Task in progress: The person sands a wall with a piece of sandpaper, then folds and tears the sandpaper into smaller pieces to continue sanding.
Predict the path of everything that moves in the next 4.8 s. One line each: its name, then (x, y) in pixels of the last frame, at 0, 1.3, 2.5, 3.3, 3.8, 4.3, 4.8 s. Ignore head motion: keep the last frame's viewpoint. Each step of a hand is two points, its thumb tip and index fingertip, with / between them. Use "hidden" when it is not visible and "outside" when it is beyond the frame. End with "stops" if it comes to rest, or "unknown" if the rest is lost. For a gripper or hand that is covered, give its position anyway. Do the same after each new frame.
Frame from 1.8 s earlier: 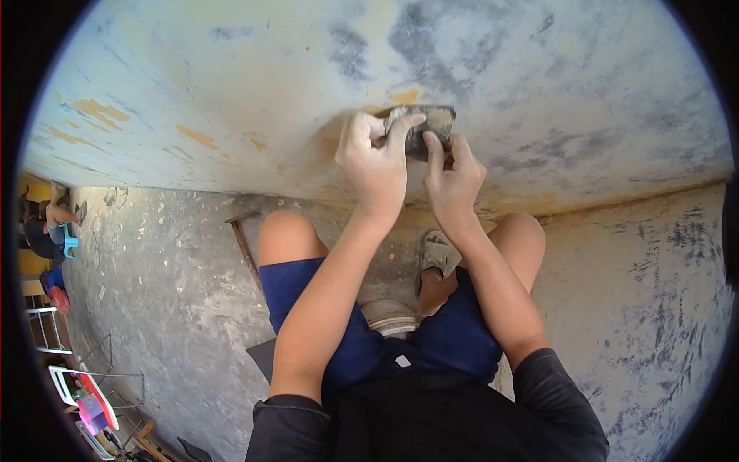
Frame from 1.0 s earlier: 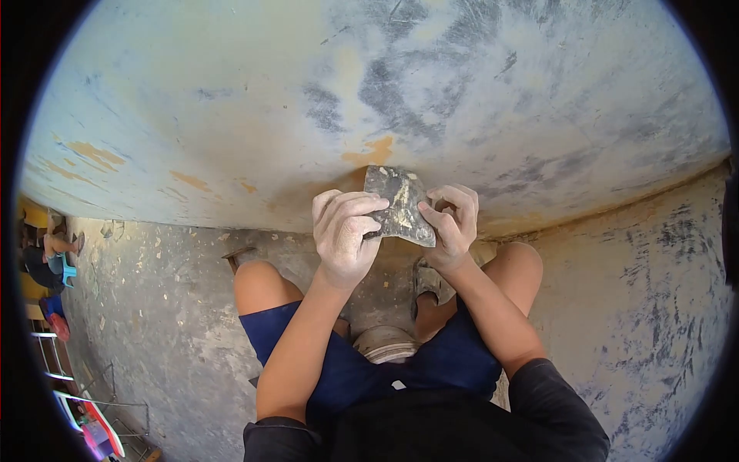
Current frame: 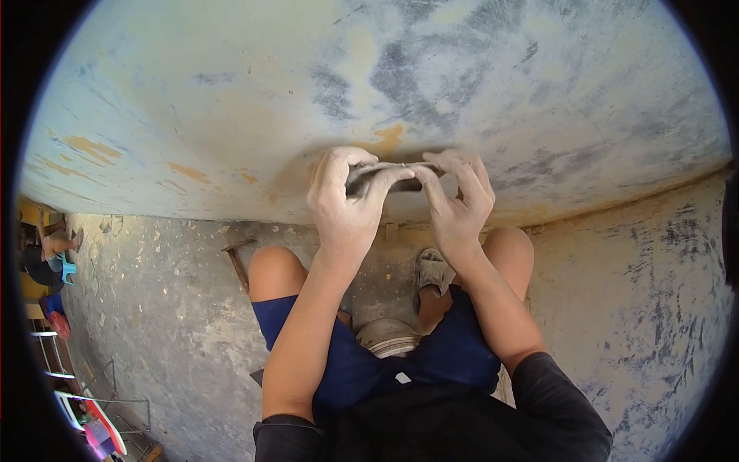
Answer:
gray sandpaper sheet: (395, 177) (388, 149) (389, 149) (368, 166) (390, 168) (389, 177) (386, 198)
left hand: (399, 167)/(373, 162) (377, 137)/(371, 145) (377, 138)/(367, 146) (349, 153)/(320, 144) (349, 179)/(346, 156) (381, 199)/(383, 184) (365, 179)/(352, 180)
right hand: (419, 167)/(432, 158) (403, 137)/(485, 117) (401, 132)/(494, 113) (412, 154)/(421, 138) (424, 152)/(426, 137) (418, 158)/(417, 151) (409, 164)/(416, 160)

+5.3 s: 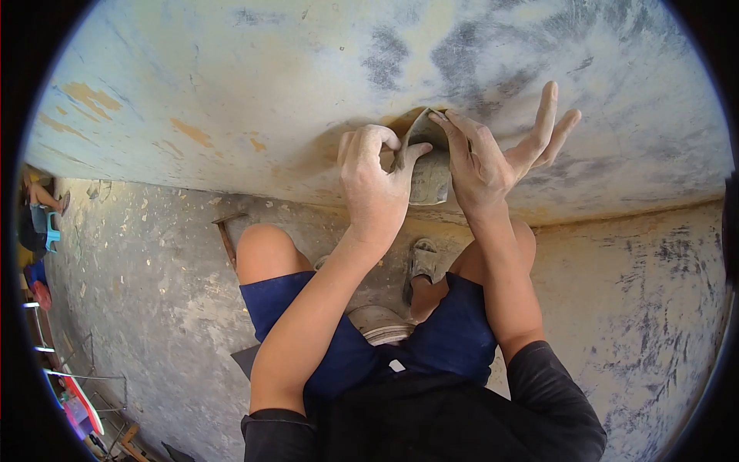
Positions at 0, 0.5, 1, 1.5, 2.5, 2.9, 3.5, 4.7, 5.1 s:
gray sandpaper sheet: (427, 159) (431, 150) (427, 157) (420, 150) (417, 140) (411, 140) (423, 152) (421, 144) (426, 146)
left hand: (421, 146)/(394, 148) (408, 126)/(390, 129) (410, 128)/(393, 137) (414, 123)/(388, 141) (412, 132)/(389, 143) (397, 138)/(383, 145) (414, 136)/(393, 150) (415, 130)/(395, 146) (416, 130)/(396, 147)
right hand: (437, 120)/(454, 122) (439, 116)/(539, 95) (434, 129)/(468, 110) (441, 109)/(450, 117) (426, 106)/(448, 123) (415, 103)/(435, 124) (435, 113)/(455, 128) (430, 102)/(453, 122) (432, 111)/(453, 129)

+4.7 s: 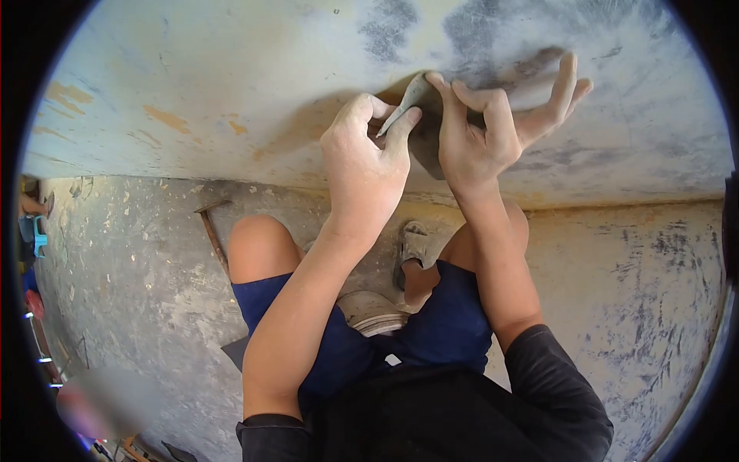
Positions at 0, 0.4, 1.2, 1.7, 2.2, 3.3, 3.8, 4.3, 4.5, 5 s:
gray sandpaper sheet: (424, 125) (428, 127) (431, 136) (407, 108) (422, 119) (426, 136) (414, 116) (412, 115) (424, 127) (401, 107)
left hand: (417, 109)/(393, 126) (417, 109)/(393, 127) (417, 113)/(391, 131) (410, 114)/(385, 130) (412, 120)/(391, 133) (409, 123)/(385, 135) (410, 118)/(385, 131) (412, 121)/(389, 134) (412, 120)/(388, 133) (409, 112)/(386, 129)
right hand: (435, 78)/(461, 101) (436, 88)/(459, 109) (443, 93)/(473, 112) (416, 73)/(444, 100) (427, 93)/(455, 120) (435, 100)/(456, 124) (416, 80)/(440, 103) (413, 86)/(435, 108) (430, 91)/(445, 112) (410, 83)/(425, 102)

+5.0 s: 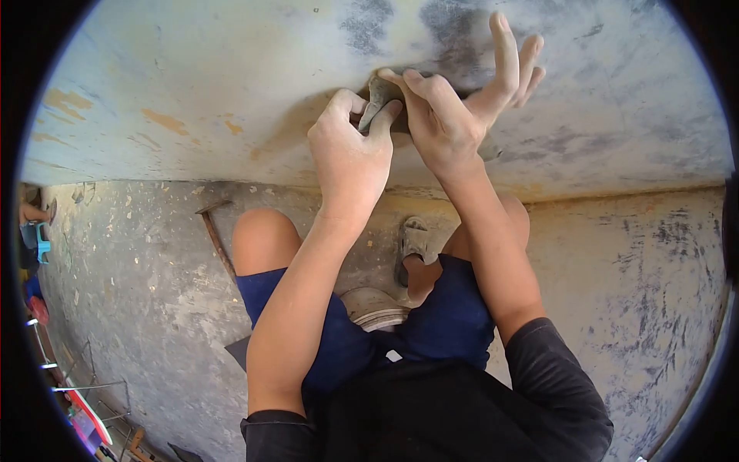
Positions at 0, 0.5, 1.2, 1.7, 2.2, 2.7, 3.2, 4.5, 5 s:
gray sandpaper sheet: (387, 99) (419, 128) (418, 128) (400, 107) (395, 105) (423, 122) (396, 135) (420, 126) (401, 119)
left hand: (396, 104)/(374, 122) (401, 115)/(380, 128) (399, 112)/(379, 127) (396, 112)/(374, 126) (408, 111)/(387, 125) (399, 114)/(368, 127) (372, 131)/(381, 122) (406, 83)/(393, 89) (388, 76)/(365, 88)
right hand: (393, 74)/(409, 92) (425, 90)/(442, 110) (419, 92)/(430, 107) (397, 76)/(416, 94) (396, 77)/(420, 98) (438, 100)/(456, 109) (416, 149)/(427, 144) (438, 121)/(438, 121) (429, 116)/(431, 115)

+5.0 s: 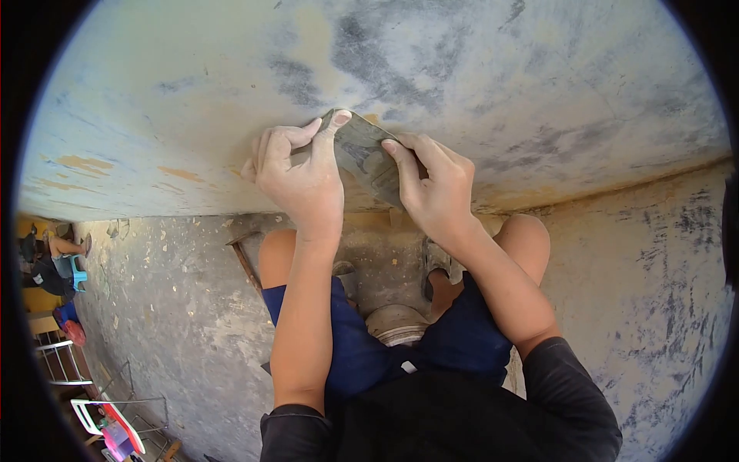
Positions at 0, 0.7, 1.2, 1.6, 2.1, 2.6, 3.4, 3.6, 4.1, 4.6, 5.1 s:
gray sandpaper sheet: (365, 156) (387, 165) (386, 171) (392, 173) (394, 176) (370, 165) (371, 168) (393, 176) (370, 174) (386, 170) (389, 172)
left hand: (344, 118)/(325, 134) (365, 116)/(343, 135) (367, 120)/(342, 139) (371, 125)/(349, 139) (373, 125)/(353, 135) (344, 110)/(323, 131) (354, 116)/(333, 134) (367, 125)/(348, 141) (342, 119)/(324, 135) (370, 127)/(341, 142) (366, 125)/(348, 146)
right hand: (392, 147)/(395, 145) (416, 138)/(417, 135) (411, 148)/(411, 145) (418, 150)/(420, 147) (419, 148)/(421, 145) (402, 145)/(404, 140) (402, 145)/(402, 145) (416, 148)/(417, 147) (400, 150)/(400, 147) (407, 139)/(411, 140) (410, 141)/(412, 141)

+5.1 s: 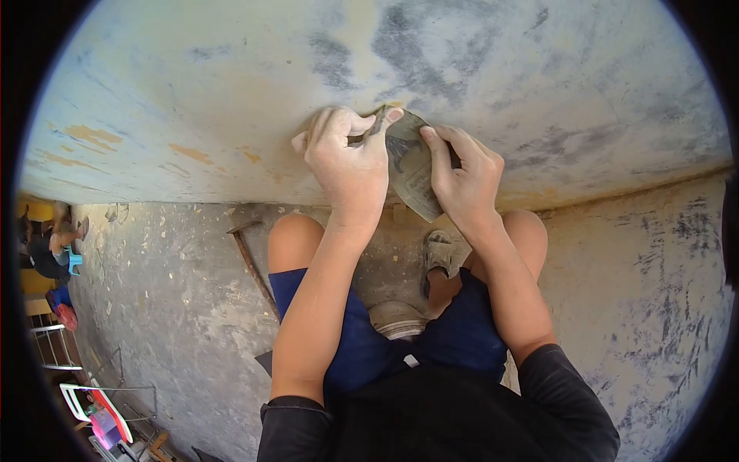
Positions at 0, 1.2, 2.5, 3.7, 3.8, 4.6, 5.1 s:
left hand: (389, 113)/(372, 132) (389, 112)/(371, 136) (384, 106)/(363, 133) (390, 105)/(367, 132) (395, 106)/(372, 131) (401, 110)/(378, 132) (408, 114)/(383, 136)
right hand: (431, 131)/(433, 131) (427, 130)/(429, 130) (422, 129)/(423, 127) (428, 134)/(429, 133) (432, 135)/(433, 132) (437, 134)/(438, 131) (444, 138)/(443, 136)

